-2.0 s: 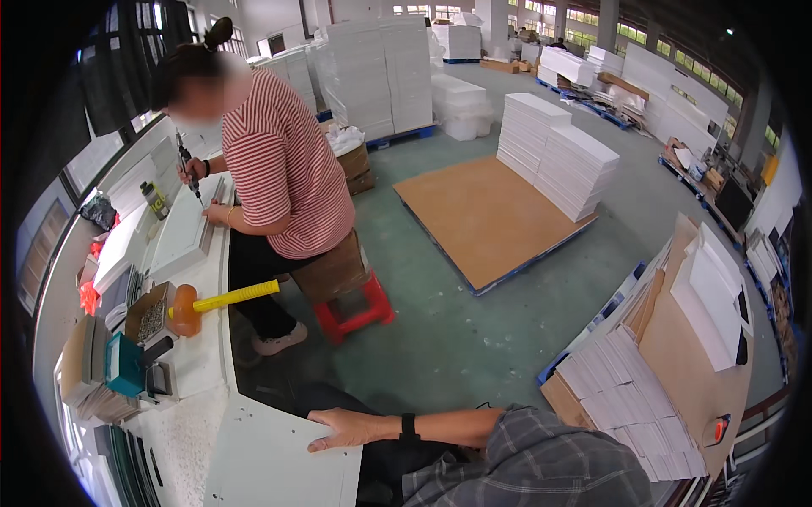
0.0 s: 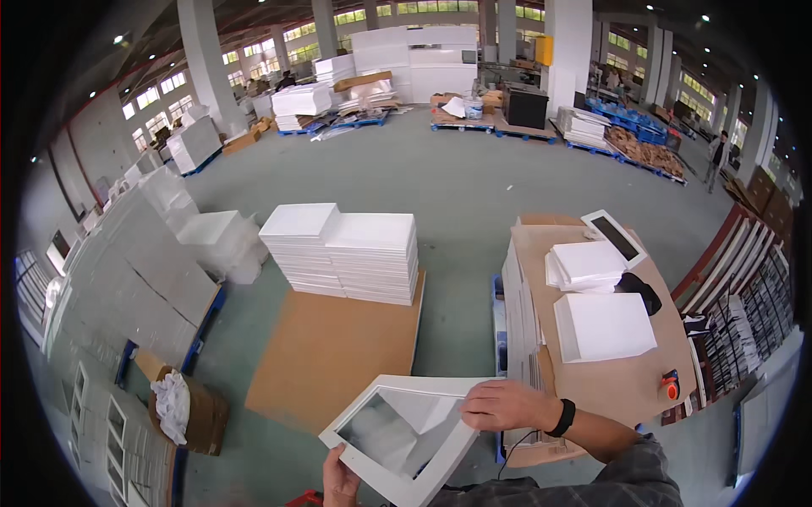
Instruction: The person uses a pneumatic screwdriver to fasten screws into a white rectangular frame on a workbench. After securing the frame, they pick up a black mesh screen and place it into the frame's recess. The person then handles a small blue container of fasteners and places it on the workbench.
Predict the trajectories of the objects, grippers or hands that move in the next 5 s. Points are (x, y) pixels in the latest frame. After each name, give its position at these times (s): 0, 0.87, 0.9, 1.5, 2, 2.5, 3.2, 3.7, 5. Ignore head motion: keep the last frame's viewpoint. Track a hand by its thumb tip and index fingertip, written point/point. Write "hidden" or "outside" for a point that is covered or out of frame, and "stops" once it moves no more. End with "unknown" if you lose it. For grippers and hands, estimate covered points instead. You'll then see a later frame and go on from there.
white framed mirror door: (403, 431) (410, 257) (408, 259) (396, 235) (371, 231) (363, 235) stops
left hand: (341, 446)/(344, 440) (369, 282)/(373, 282) (371, 279)/(375, 278) (372, 251)/(374, 253) (350, 249)/(348, 256) (342, 253)/(338, 261) (346, 262)/(341, 270) (329, 255)/(334, 263) (374, 261)/(383, 274)
right hand: (471, 415)/(462, 414) (466, 258)/(463, 268) (466, 255)/(462, 266) (451, 227)/(449, 242) (417, 221)/(416, 234) (405, 224)/(405, 235) (400, 232)/(409, 244) (369, 201)/(374, 208) (380, 213)/(389, 228)

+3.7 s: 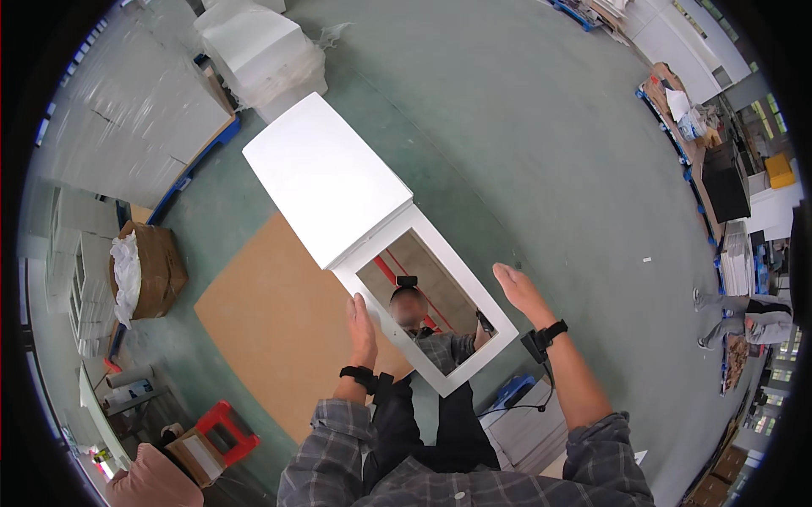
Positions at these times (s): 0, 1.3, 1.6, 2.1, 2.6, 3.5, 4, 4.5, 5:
small white sheet: outside outside outside outside outside outside (526, 414) (439, 332) (426, 302)
left hand: (355, 298)/(360, 299) (413, 361)/(416, 361) (410, 358)/(415, 360) (412, 376)/(418, 386) (554, 482)/(543, 481) outside (481, 481)/(476, 473) (444, 359)/(450, 325) (431, 333)/(432, 298)
right hand: (499, 267)/(499, 266) (495, 298)/(488, 302) (502, 294)/(496, 296) (514, 383)/(505, 379) (536, 506)/(535, 500) outside (538, 467)/(534, 461) (481, 362)/(478, 360) (489, 409)/(488, 402)

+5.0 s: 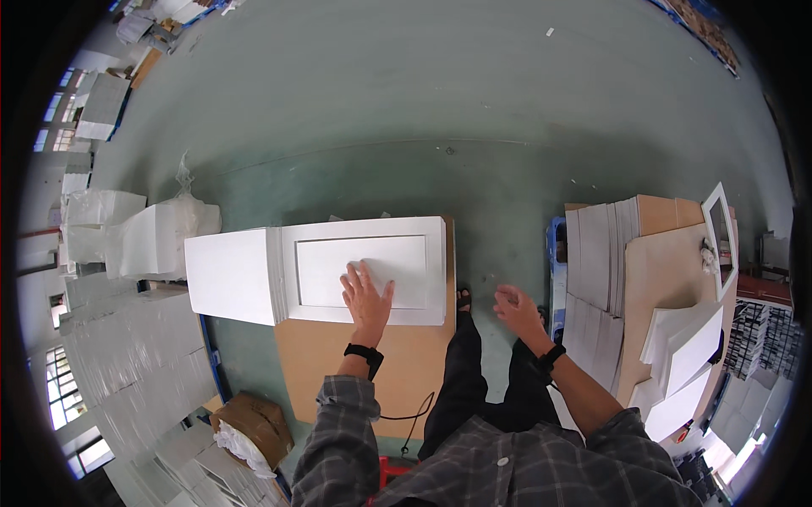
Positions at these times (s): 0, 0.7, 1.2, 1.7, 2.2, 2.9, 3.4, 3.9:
small white sheet: (362, 270) (346, 265) (346, 265) (346, 265) (346, 265) (346, 265) hidden hidden
large white sheet: (679, 404) (679, 404) (675, 411) (676, 417) (708, 408) (469, 276) (359, 273) (353, 271)
left hand: (391, 286)/(361, 263) (546, 321)/(547, 299) (647, 425)/(658, 407) (656, 417)/(664, 399) (690, 412)/(691, 394) (437, 313)/(427, 306) (346, 308)/(333, 317) (346, 306)/(323, 323)
right hand: (498, 297)/(499, 289) (606, 373)/(603, 366) (636, 444)/(636, 447) (641, 452)/(638, 450) (668, 468)/(668, 462) (579, 296)/(578, 283) (444, 243)/(454, 210) (430, 241)/(443, 206)

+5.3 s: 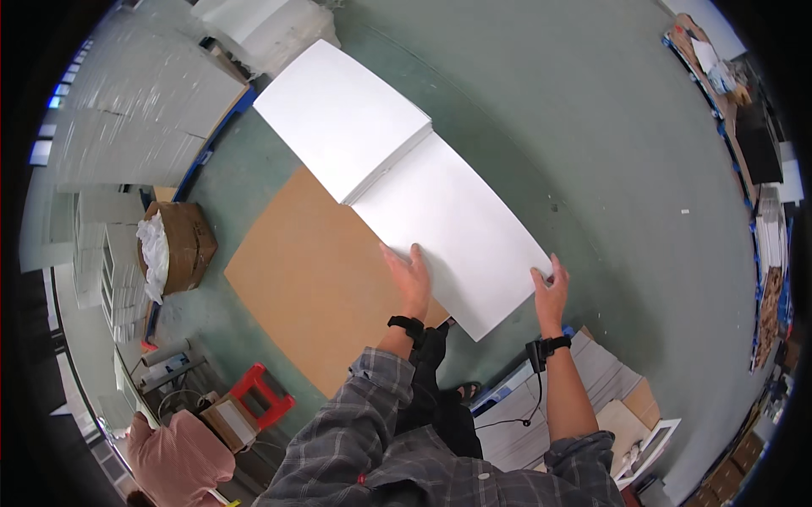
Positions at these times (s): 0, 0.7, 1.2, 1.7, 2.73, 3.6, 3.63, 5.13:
left hand: (415, 245)/(379, 243) (395, 361)/(397, 356) (337, 428)/(341, 424) (358, 497)/(362, 493) outside outside outside outside
right hand: (534, 271)/(553, 256) (533, 365)/(536, 357) outside/(397, 488) unknown

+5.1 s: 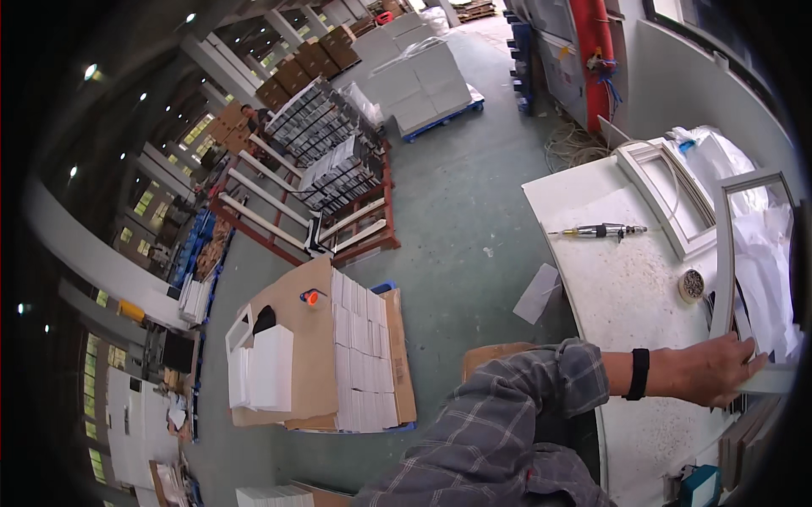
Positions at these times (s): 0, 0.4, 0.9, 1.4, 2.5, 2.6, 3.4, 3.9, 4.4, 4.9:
empty white rectangular frame: (761, 281) (711, 291) (668, 313) (643, 356) (632, 354) stops
black-backed mirror pane: (749, 330) (749, 330) (749, 330) (749, 330) (749, 330) (751, 337) (744, 344) (746, 340) (754, 328) (771, 330)
white tissue paper sheet: (761, 298) (761, 298) (761, 298) (761, 298) (761, 298) (761, 298) (760, 306) (760, 305) (764, 298) (780, 291)
left hand: (728, 393)/(754, 349) (681, 417)/(709, 367) (635, 425)/(665, 384) (631, 443)/(651, 416) (720, 303)/(721, 281) (720, 304)/(721, 280) (711, 280)/(705, 280) (715, 271)/(708, 271) (727, 257)/(724, 261) (737, 247)/(735, 259)
right hand: (680, 465)/(748, 363) (608, 487)/(681, 400) (756, 396)/(778, 370) (659, 425)/(649, 431) (742, 385)/(746, 397) (742, 385)/(746, 396) (737, 415)/(733, 417) (730, 408)/(732, 410) (733, 407)/(731, 414) unknown

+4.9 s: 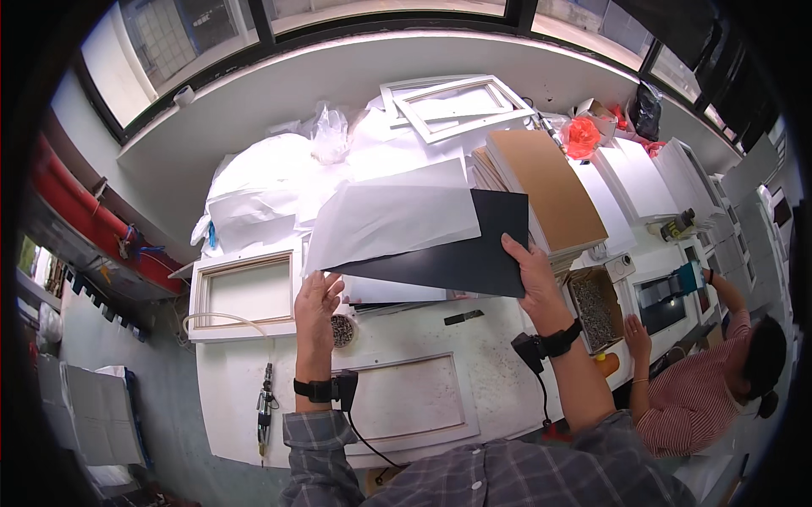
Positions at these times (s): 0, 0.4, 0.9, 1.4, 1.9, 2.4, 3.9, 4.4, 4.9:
black-backed mirror pane: (431, 250) (509, 138) (499, 247) (466, 208) (409, 167) (447, 233) (386, 393) stops
white tissue paper sheet: (393, 215) (328, 194) (325, 219) (325, 219) (325, 219) hidden hidden hidden hidden
white tissue paper sheet: (400, 290) (400, 290) (400, 290) (408, 247) hidden hidden hidden hidden hidden
left hand: (316, 272)/(328, 272) (349, 327)/(357, 319) (362, 363)/(369, 356) (367, 376)/(373, 368) (381, 389)/(388, 382) (311, 436)/(303, 428) (314, 437)/(307, 429) (314, 438)/(307, 430) (346, 440)/(325, 425)
right hand: (505, 235)/(498, 232) (558, 176)/(555, 175) (565, 280)/(561, 281) (513, 235)/(513, 231) (428, 163)/(437, 166) (551, 251)/(546, 238) (442, 382)/(443, 383) (440, 388)/(473, 386) (455, 392)/(470, 393)

